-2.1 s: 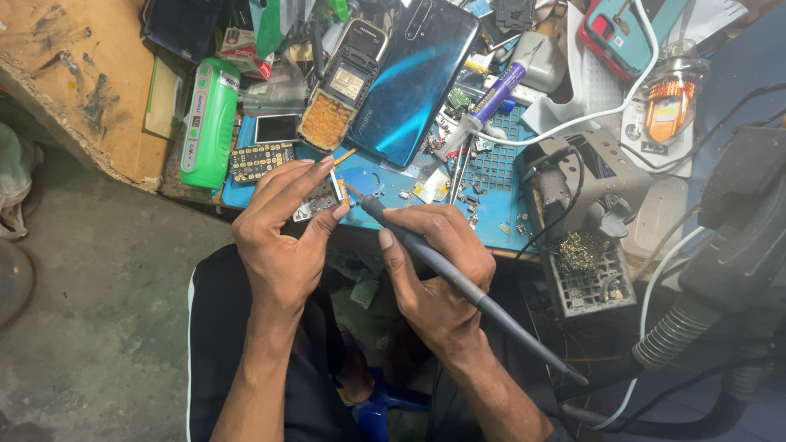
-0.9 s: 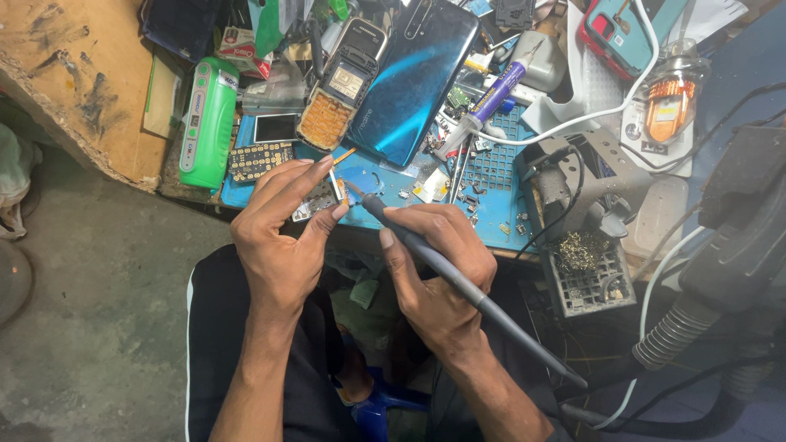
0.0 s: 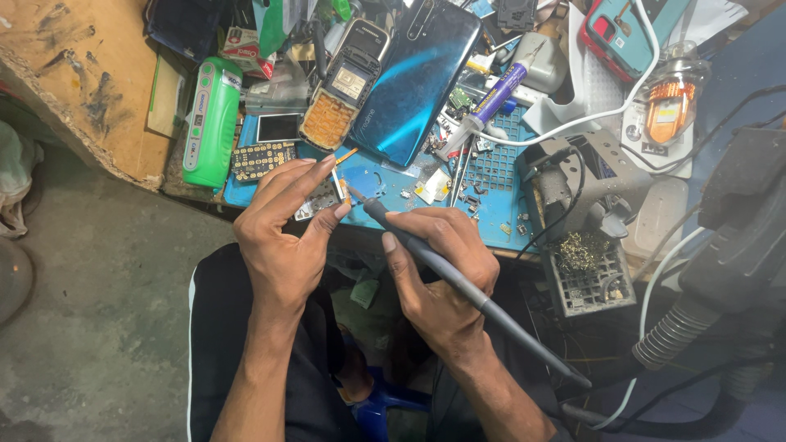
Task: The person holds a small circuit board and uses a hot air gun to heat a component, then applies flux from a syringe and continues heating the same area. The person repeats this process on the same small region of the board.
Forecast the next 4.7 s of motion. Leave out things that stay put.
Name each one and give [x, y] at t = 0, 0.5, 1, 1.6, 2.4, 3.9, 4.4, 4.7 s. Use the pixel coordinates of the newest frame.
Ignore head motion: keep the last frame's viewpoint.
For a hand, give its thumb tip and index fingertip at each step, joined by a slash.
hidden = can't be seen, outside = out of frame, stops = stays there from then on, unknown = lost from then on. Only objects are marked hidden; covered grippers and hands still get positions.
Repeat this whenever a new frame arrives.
gray soldering iron: [467, 287] [470, 297] [475, 298] [476, 305] [476, 310] [472, 305] [473, 303] [471, 298]
right hand: [386, 236]/[394, 218] [387, 241]/[396, 222] [392, 242]/[401, 224] [391, 248]/[400, 230] [392, 254]/[398, 234] [390, 247]/[398, 230] stops

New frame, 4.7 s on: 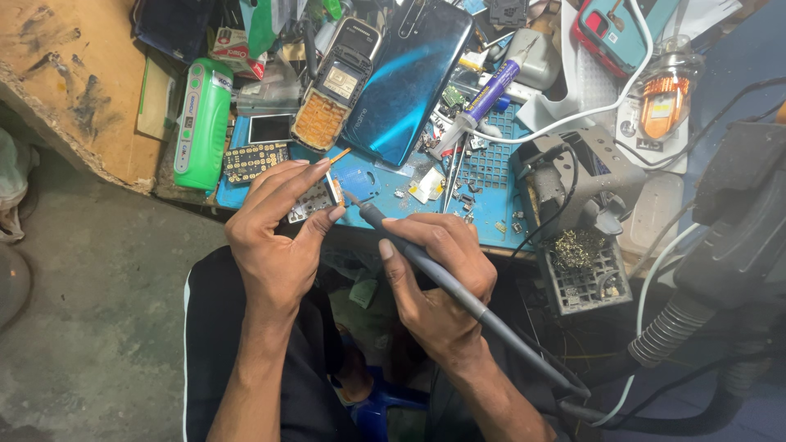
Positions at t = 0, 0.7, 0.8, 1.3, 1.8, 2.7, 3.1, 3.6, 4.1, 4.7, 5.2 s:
gray soldering iron: [465, 298] [461, 292] [458, 293] [464, 292] [471, 301] [474, 306] [473, 305] [591, 346] [757, 388] [661, 336] [602, 335]
right hand: [381, 243]/[391, 224] [380, 236]/[387, 218] [375, 237]/[385, 219] [382, 236]/[390, 218] [386, 245]/[394, 227] [388, 251]/[395, 234] [386, 250]/[394, 233] [533, 304]/[549, 278] [676, 305]/[694, 296] [610, 291]/[646, 251] [544, 329]/[631, 276]

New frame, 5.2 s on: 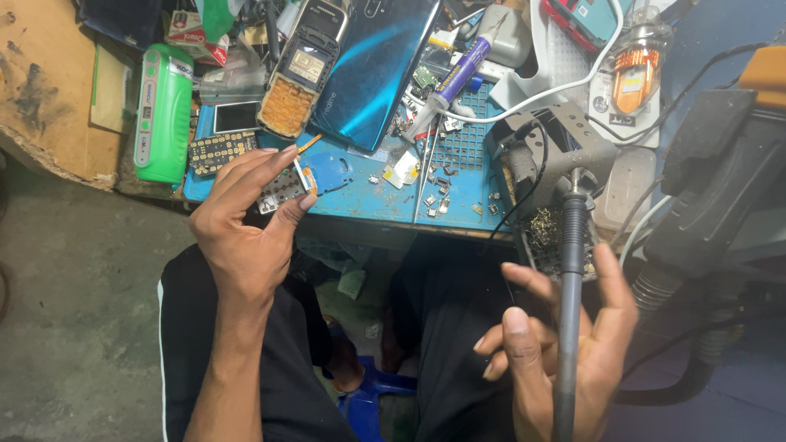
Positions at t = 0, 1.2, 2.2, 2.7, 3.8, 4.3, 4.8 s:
purple flux syringe: [450, 86] [450, 86] [445, 82] [389, 132] [390, 184] [391, 204] [390, 211]
right hand: [519, 310]/[604, 252] [394, 174]/[413, 111] [386, 143]/[401, 137] [400, 205]/[414, 189] [424, 166]/[384, 146] [494, 211]/[416, 206] [478, 237]/[420, 230]

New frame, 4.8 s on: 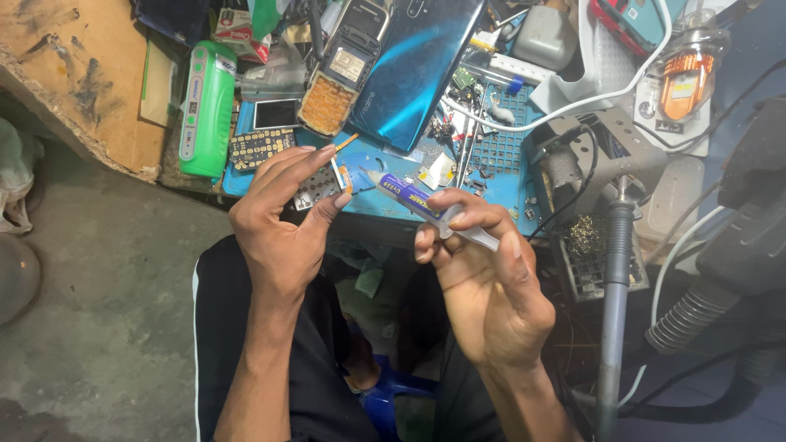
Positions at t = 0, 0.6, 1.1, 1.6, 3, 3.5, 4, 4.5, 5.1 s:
purple flux syringe: [430, 210] [423, 209] [419, 212] [413, 216] [416, 222] stops
right hand: [522, 240]/[460, 230] [508, 235]/[449, 232] [499, 244]/[437, 246] [489, 254]/[429, 257] [496, 261]/[433, 261] [495, 263]/[432, 266] [494, 266]/[431, 266] [494, 271]/[429, 270] [487, 268]/[425, 267]

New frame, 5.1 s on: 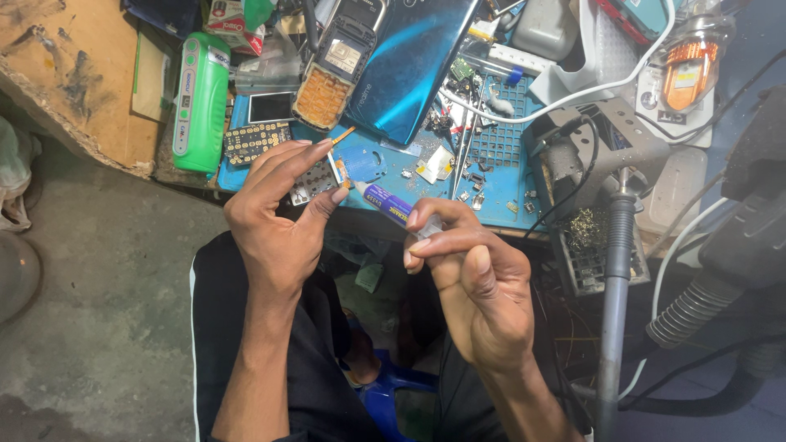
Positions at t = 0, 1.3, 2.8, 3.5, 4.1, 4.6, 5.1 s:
purple flux syringe: [409, 216] [405, 205] [403, 212] [401, 201] [399, 201] [406, 211] [412, 215]
right hand: [485, 259]/[422, 259] [482, 249]/[416, 254] [470, 258]/[410, 250] [477, 241]/[412, 252] [479, 239]/[414, 254] [491, 247]/[423, 261] [498, 252]/[429, 265]

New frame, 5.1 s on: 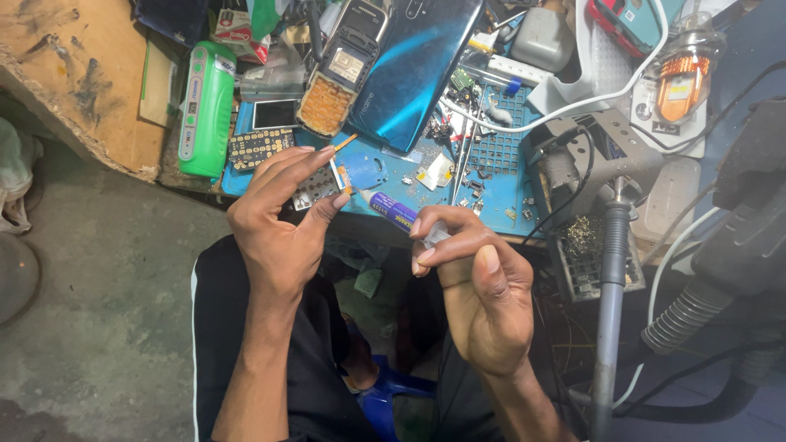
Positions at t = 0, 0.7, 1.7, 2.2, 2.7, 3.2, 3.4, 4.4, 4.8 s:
gray soldering iron: [609, 307] [609, 307] [609, 307] [609, 307] [609, 307] [609, 307] [609, 307] [609, 307] [624, 315]
purple flux syringe: [413, 222] [409, 224] [403, 204] [402, 205] [405, 206] [458, 182] [477, 151] [445, 109] [445, 109]
right hand: [496, 258]/[429, 271] [484, 265]/[419, 268] [477, 236]/[413, 248] [472, 237]/[409, 248] [480, 245]/[413, 251] [446, 251]/[429, 215] [423, 216]/[427, 182] [462, 289]/[459, 242] [564, 332]/[613, 272]

